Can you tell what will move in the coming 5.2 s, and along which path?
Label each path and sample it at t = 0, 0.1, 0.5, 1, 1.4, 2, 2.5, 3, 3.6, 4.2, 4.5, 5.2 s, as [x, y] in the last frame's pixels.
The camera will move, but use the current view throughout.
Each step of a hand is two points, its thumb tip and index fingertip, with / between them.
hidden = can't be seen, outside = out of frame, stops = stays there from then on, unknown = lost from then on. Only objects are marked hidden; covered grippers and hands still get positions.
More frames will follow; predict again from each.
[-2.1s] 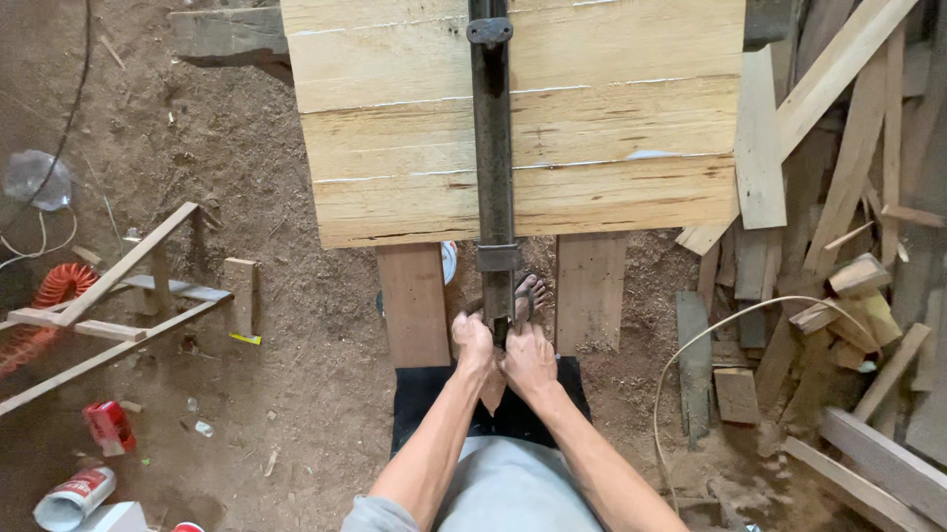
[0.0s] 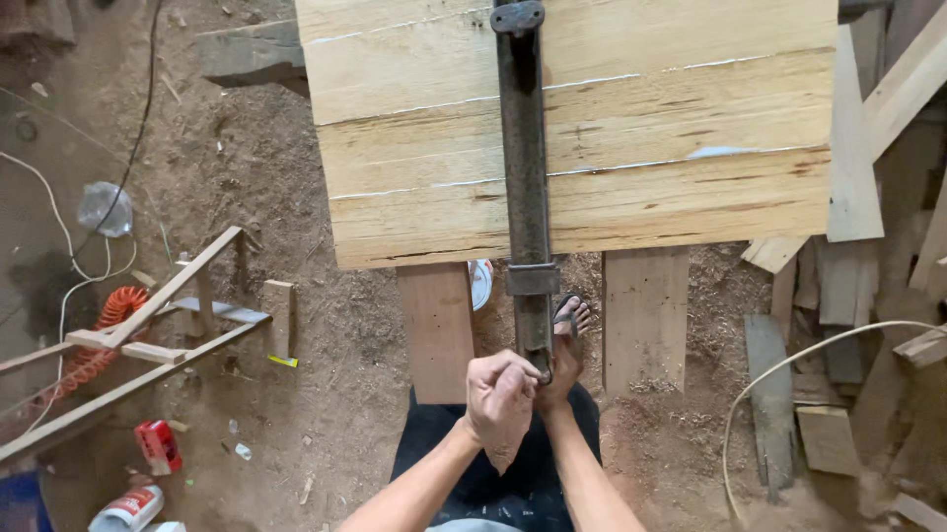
metal bar clamp screw handle: [540, 375] [539, 374] [543, 378] [547, 378] [537, 377] [534, 375] [551, 352] [545, 352] [536, 369] stops
left hand: [523, 371]/[541, 381] [541, 395]/[555, 394] [584, 433]/[560, 415] [618, 438]/[597, 413] [594, 424]/[598, 399] [517, 353]/[524, 348] [541, 347]/[533, 349] [539, 362]/[536, 357] [529, 370]/[515, 373] [527, 371]/[513, 372] [525, 380]/[514, 368] [531, 379]/[510, 385]
right hand: [559, 333]/[566, 304] [571, 330]/[567, 297] [539, 326]/[530, 302] [524, 325]/[508, 313] [510, 326]/[498, 330] [525, 358]/[524, 355] [563, 378]/[563, 371] [551, 370]/[560, 363] [544, 357]/[555, 358] [542, 369]/[551, 361] [542, 361]/[550, 353] [519, 368]/[537, 353]

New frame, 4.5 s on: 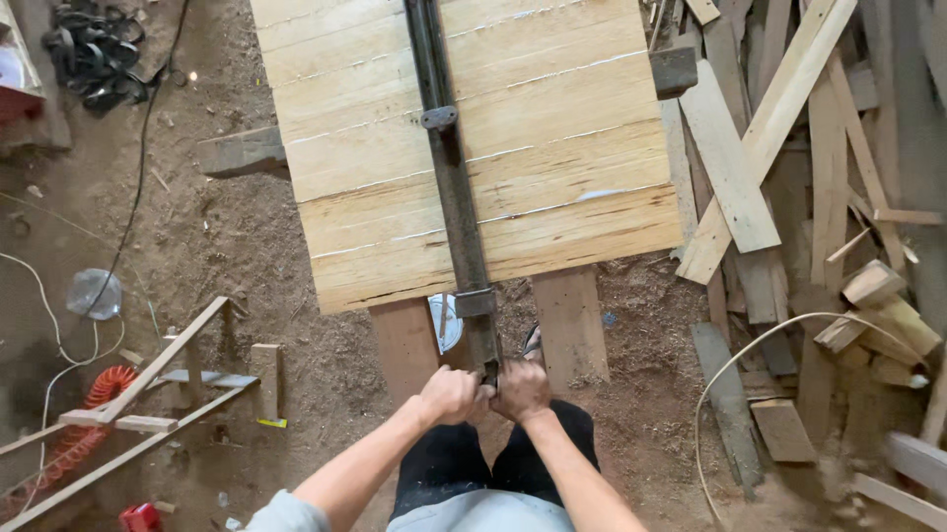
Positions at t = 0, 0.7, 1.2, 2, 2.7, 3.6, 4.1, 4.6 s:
left hand: [485, 399]/[477, 391] [489, 397]/[473, 405] [501, 390]/[491, 408] [500, 391]/[489, 398] [500, 390]/[484, 392] [466, 390]/[456, 385] [507, 364]/[506, 352] [523, 362]/[528, 366]
right hand: [497, 380]/[502, 372] [479, 389]/[493, 376] [483, 380]/[490, 379] [486, 379]/[503, 378] [487, 387]/[479, 383] [480, 397]/[484, 373] [476, 413]/[478, 386] [494, 405]/[503, 401]

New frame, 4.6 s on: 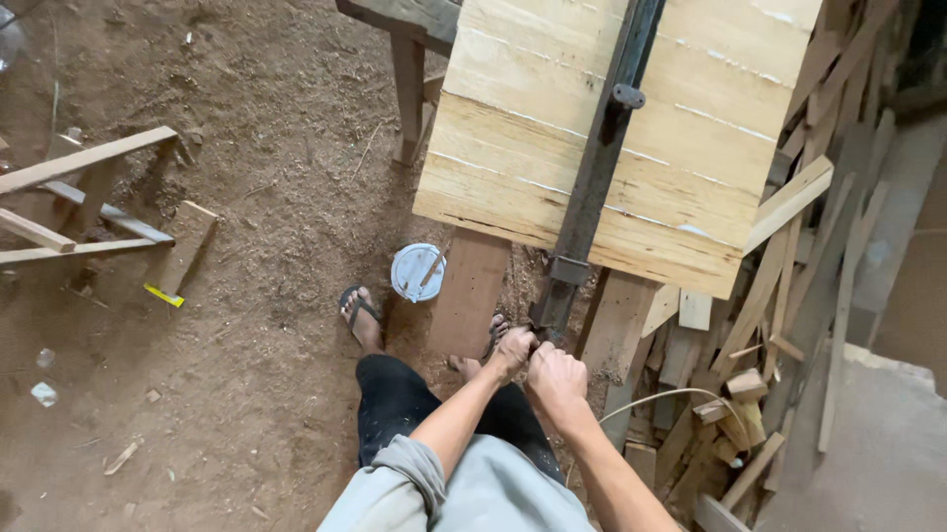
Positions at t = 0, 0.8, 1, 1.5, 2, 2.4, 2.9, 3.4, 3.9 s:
left hand: [546, 338]/[546, 343] [548, 331]/[532, 335] [549, 329]/[531, 335] [549, 360]/[531, 345] [551, 354]/[530, 341] [543, 356]/[527, 327] [385, 292]/[392, 272] [167, 143]/[180, 136] outside
right hand: [545, 365]/[546, 365] [560, 359]/[563, 359] [556, 358]/[558, 362] [551, 359]/[556, 367] [556, 357]/[559, 365] [544, 354]/[550, 354] [539, 352]/[551, 363] [413, 318]/[425, 336] outside

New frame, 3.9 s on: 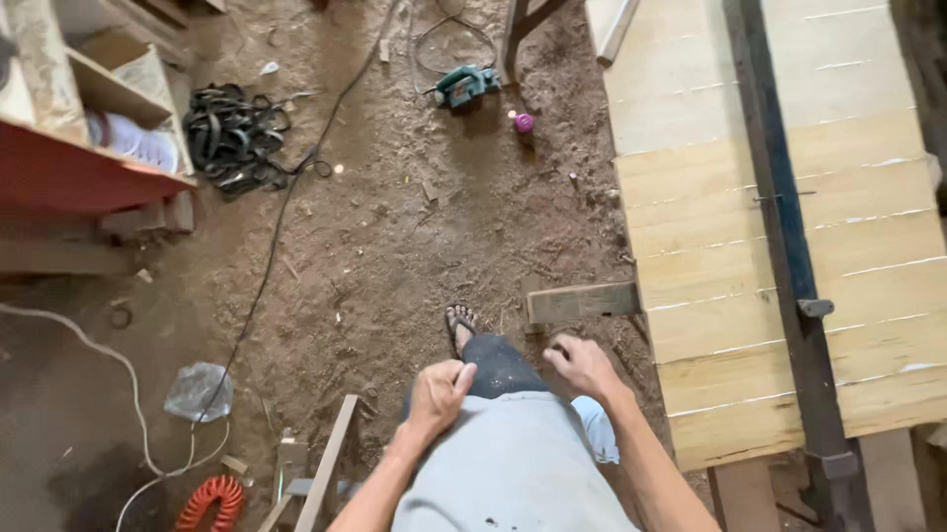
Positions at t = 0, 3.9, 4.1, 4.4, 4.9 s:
left hand: [470, 372]/[455, 394] outside outside outside outside
right hand: [548, 356]/[556, 362] outside outside outside outside

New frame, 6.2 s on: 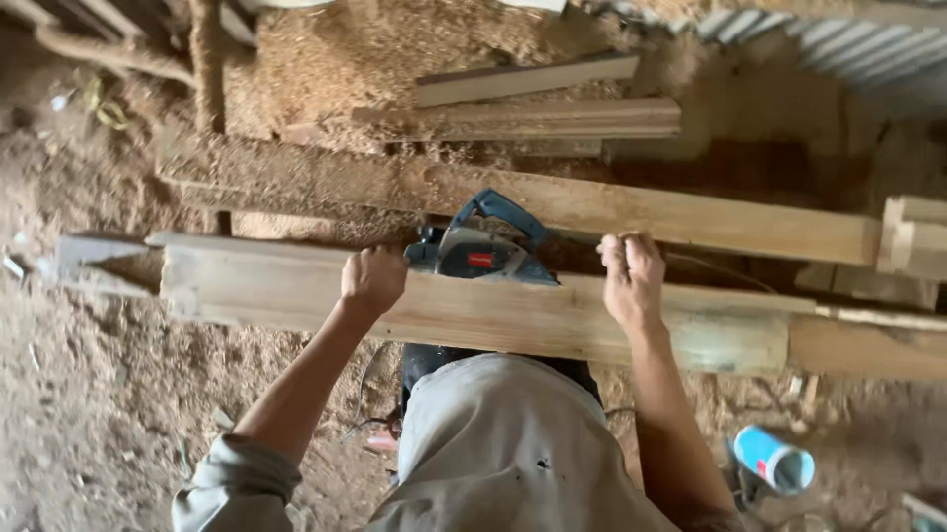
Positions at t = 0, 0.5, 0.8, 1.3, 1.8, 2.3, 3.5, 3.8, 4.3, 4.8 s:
left hand: [400, 265]/[389, 264] [393, 264]/[375, 289] [385, 264]/[364, 287] [374, 251]/[359, 286] [574, 333]/[570, 339] [728, 481]/[711, 485] [872, 457]/[847, 461] [874, 457]/[855, 471] [681, 413]/[679, 426] [751, 393]/[762, 398]
right hand: [607, 239]/[605, 254] [580, 280]/[582, 288] [580, 283]/[583, 286] [580, 281]/[580, 284] [634, 328]/[600, 322] [765, 494]/[752, 492] outside [770, 472]/[762, 463] [826, 370]/[824, 363] [787, 393]/[787, 384]

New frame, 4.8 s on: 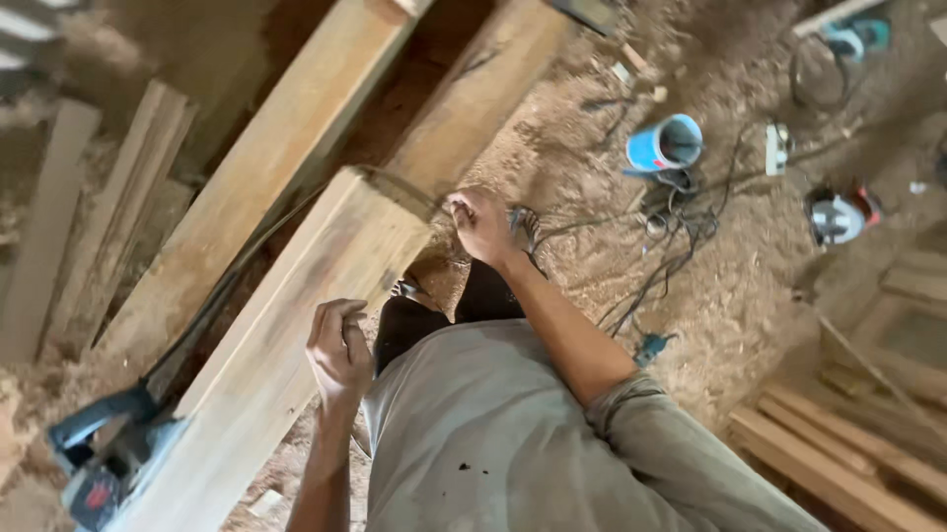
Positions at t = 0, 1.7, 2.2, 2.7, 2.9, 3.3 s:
metal pincers with red and black handles: [618, 108] [620, 123] [567, 133] [434, 241] [448, 125] [435, 101]
right hand: [457, 209]/[447, 203] [620, 142]/[616, 143] [592, 159]/[573, 154] [433, 262]/[431, 260] [450, 153]/[444, 128] [430, 127]/[433, 94]

